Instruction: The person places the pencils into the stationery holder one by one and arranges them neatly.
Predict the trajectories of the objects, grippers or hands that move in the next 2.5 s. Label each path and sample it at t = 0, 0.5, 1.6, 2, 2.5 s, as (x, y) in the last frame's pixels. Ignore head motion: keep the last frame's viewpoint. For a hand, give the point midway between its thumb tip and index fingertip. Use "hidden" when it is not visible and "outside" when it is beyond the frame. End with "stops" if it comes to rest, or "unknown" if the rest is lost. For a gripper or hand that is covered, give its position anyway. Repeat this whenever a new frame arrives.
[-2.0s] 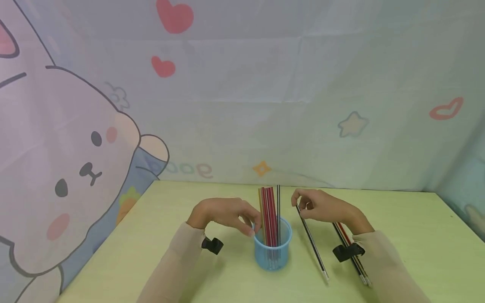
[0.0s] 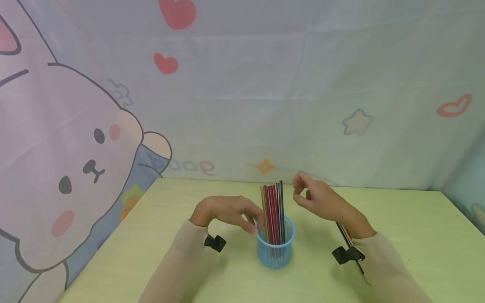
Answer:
black striped pencil: (351, 248) (351, 248) (345, 251) (334, 251) (319, 231)
right hand: (290, 191) (315, 195) (317, 222) (304, 221) (301, 196)

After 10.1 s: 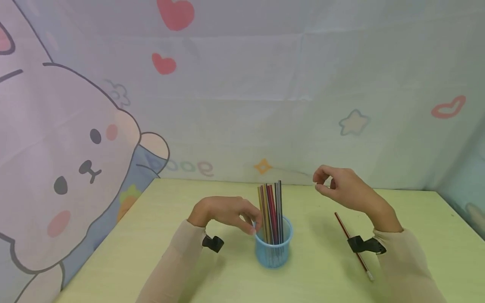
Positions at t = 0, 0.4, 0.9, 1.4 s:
right hand: (309, 184) (321, 192) (328, 212) (326, 220)

